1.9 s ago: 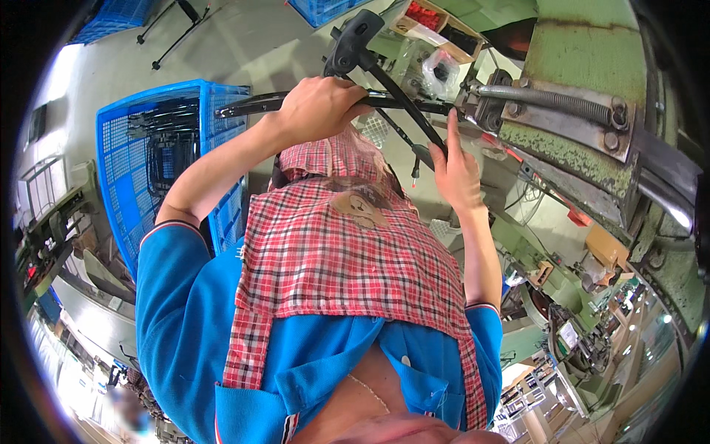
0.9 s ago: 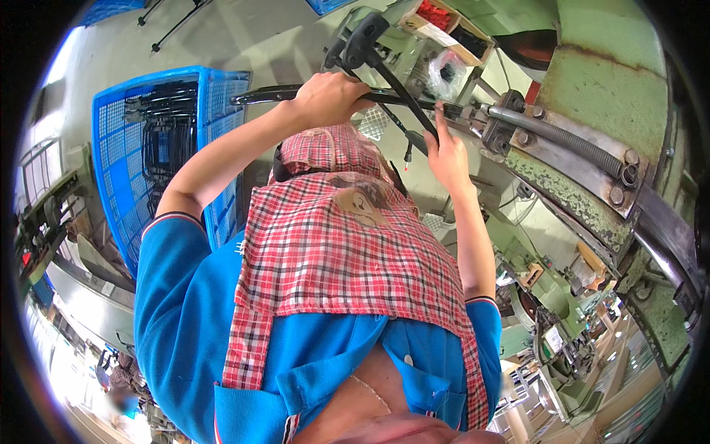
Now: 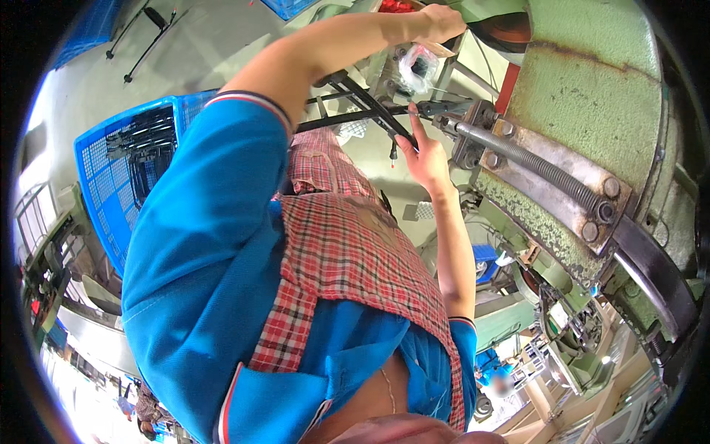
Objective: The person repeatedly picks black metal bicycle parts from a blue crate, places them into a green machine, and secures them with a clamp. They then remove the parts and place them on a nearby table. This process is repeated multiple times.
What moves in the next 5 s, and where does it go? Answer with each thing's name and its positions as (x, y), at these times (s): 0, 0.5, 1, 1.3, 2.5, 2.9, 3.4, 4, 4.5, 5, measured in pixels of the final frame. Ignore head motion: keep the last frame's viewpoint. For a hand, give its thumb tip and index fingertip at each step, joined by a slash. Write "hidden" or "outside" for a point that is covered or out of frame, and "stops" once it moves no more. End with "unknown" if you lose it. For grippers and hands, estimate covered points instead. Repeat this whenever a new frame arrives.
black metal folding frame assembly: (379, 112) (409, 129) (402, 127) (394, 109) (416, 108) (413, 109) (414, 103) (420, 119) (410, 102) (411, 105)
left hand: (448, 40)/(452, 34) (422, 128)/(419, 106) (413, 128)/(416, 95) (381, 108)/(383, 92) (436, 51)/(442, 38) (422, 24)/(418, 26) (404, 69)/(406, 59) (420, 106)/(419, 95) (338, 107)/(346, 93) (340, 112)/(352, 98)
right hand: (400, 138)/(415, 106) (408, 138)/(420, 114) (408, 144)/(420, 118) (420, 145)/(428, 136) (434, 154)/(438, 152) (429, 154)/(436, 148) (430, 143)/(434, 131) (428, 136)/(430, 121) (429, 141)/(431, 126) (431, 142)/(433, 129)

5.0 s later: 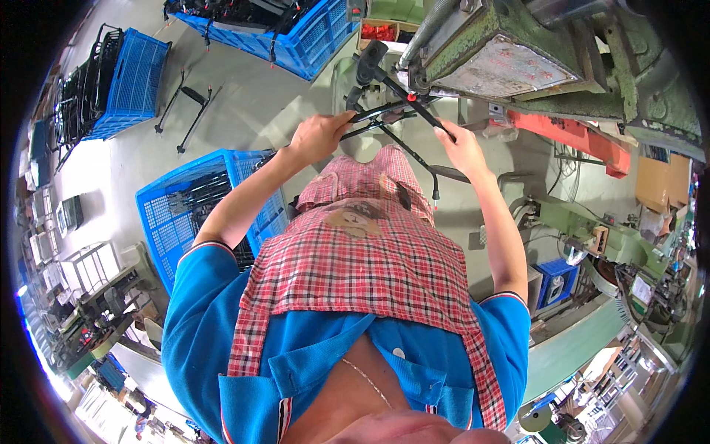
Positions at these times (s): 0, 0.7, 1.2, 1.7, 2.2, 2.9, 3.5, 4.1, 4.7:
black metal folding frame assembly: (405, 102) (407, 107) (508, 223) (591, 264) (583, 258) (591, 254) (586, 253) (567, 251) (575, 248)
left hand: (345, 128)/(352, 114) (340, 135)/(346, 121) (456, 223)/(451, 213) (554, 214)/(551, 226) (590, 263)/(599, 266) (599, 244)/(602, 235) (592, 245)/(594, 235) (589, 232)/(589, 233) (595, 234)/(595, 234)
right hand: (437, 131)/(438, 120) (440, 142)/(439, 129) (528, 269)/(537, 252) (588, 311)/(600, 302) (578, 270)/(584, 268) (587, 268)/(591, 266) (581, 266)/(586, 264) (565, 272)/(568, 269) (572, 264)/(577, 261)

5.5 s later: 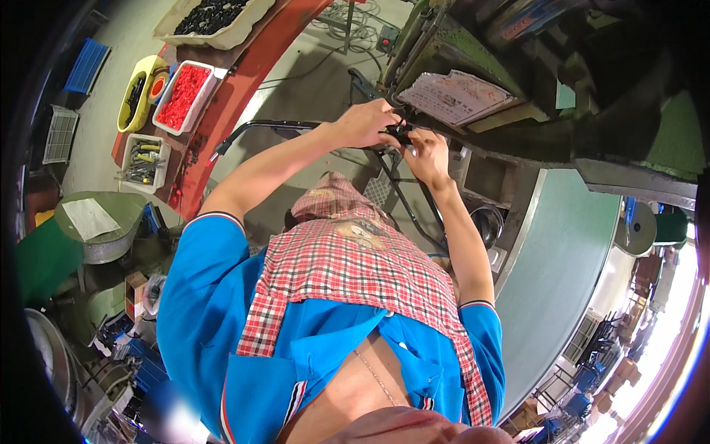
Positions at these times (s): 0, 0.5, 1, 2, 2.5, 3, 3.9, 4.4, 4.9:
black metal folding frame assembly: (390, 144) (389, 136) (396, 130) (392, 133) (392, 135) (396, 136) (376, 171) (542, 344) (576, 258)
left hand: (391, 143)/(397, 119) (371, 138)/(393, 121) (372, 129)/(389, 121) (340, 125)/(354, 112) (340, 131)/(352, 117) (340, 132)/(351, 118) (328, 171)/(336, 156) (515, 297)/(540, 323) (354, 232)/(363, 223)
right hand: (399, 145)/(407, 136) (399, 146)/(403, 122) (406, 138)/(403, 121) (415, 178)/(421, 163) (422, 179)/(425, 163) (421, 179)/(425, 165) (415, 225)/(419, 208) (512, 414)/(523, 416) (434, 230)/(439, 219)

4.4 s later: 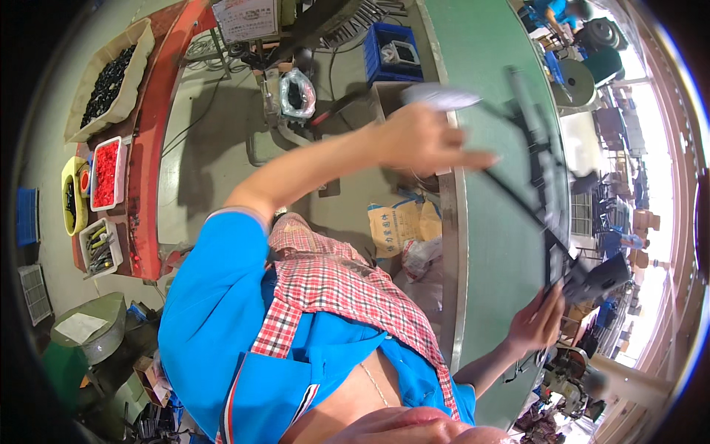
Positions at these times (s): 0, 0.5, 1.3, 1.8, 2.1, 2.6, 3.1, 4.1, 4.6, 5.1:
black metal folding frame assembly: (538, 216) (522, 127) stops
black U-shaped tube with plastic end brackets: (524, 332) (524, 332) (524, 332) (524, 332) (524, 332) (524, 332) (524, 332) (524, 332) (524, 332) (536, 296)
left hand: (449, 150)/(491, 153) (292, 204)/(295, 192) (213, 254)/(213, 250) (258, 135)/(259, 136) (274, 115)/(274, 123) (271, 125)/(272, 129) (216, 159)/(219, 163) (187, 414)/(185, 411) (186, 386)/(189, 387) (241, 320)/(241, 328)
right hand: (546, 282)/(559, 275) (363, 163)/(362, 151) (305, 105)/(309, 103) (286, 109)/(285, 111) (279, 115)/(278, 118) (276, 120)/(274, 122) (280, 82)/(281, 82) (282, 155)/(282, 143) (361, 233)/(360, 221) (514, 297)/(523, 301)

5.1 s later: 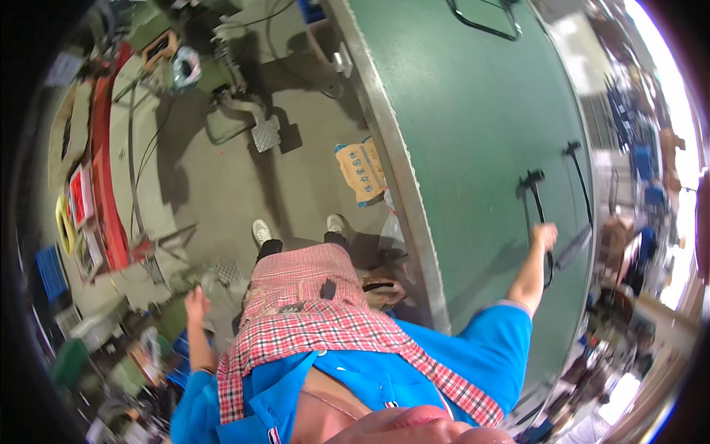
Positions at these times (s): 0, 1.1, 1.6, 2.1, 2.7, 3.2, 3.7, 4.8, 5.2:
black U-shaped tube with plastic end brackets: (558, 216) outside (273, 428) (277, 426) outside outside outside (161, 434) (161, 428)
black rectangular metal tube frame: hidden hidden hidden (302, 393) outside outside (234, 415) (182, 393) (183, 391)
left hand: (198, 286)/(201, 294) (311, 397)/(313, 393) (290, 402)/(301, 400) (292, 399)/(297, 396) outside outside (243, 424)/(249, 421) (183, 397)/(187, 395) (183, 394)/(187, 392)
right hand: (533, 224)/(547, 228) (251, 378)/(250, 370) (263, 384)/(264, 381) (271, 388)/(268, 384) (257, 394)/(256, 388) (215, 380)/(215, 374) (195, 379)/(193, 376) (167, 372)/(154, 368) (167, 367)/(159, 361)

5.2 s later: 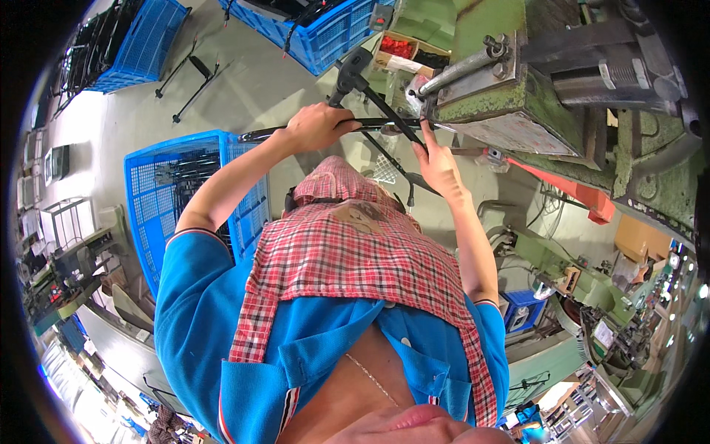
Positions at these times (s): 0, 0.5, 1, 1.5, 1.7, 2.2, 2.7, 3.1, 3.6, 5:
black U-shaped tube with plastic end brackets: (388, 111) (391, 122) (396, 117) (405, 135) (408, 133) (406, 132) (414, 124) (423, 126) (416, 120) (420, 134)
black rectangular metal tube frame: (357, 123) (339, 134) (363, 129) (365, 129) (388, 133) (345, 130) (346, 126) (362, 114) (354, 113) (339, 155)
left hand: (355, 127)/(348, 125) (412, 68)/(412, 65) (430, 63)/(434, 64) (414, 122)/(412, 117) (413, 124)/(414, 116) (384, 121)/(389, 106) (404, 115)/(401, 102) (410, 115)/(409, 99) (356, 104)/(354, 95) (418, 123)/(410, 123)
right hand: (415, 146)/(424, 125) (420, 152)/(425, 122) (417, 152)/(419, 137) (413, 146)/(420, 124) (414, 145)/(420, 120) (420, 157)/(428, 145) (427, 154)/(429, 151) (431, 157)/(433, 155) stops

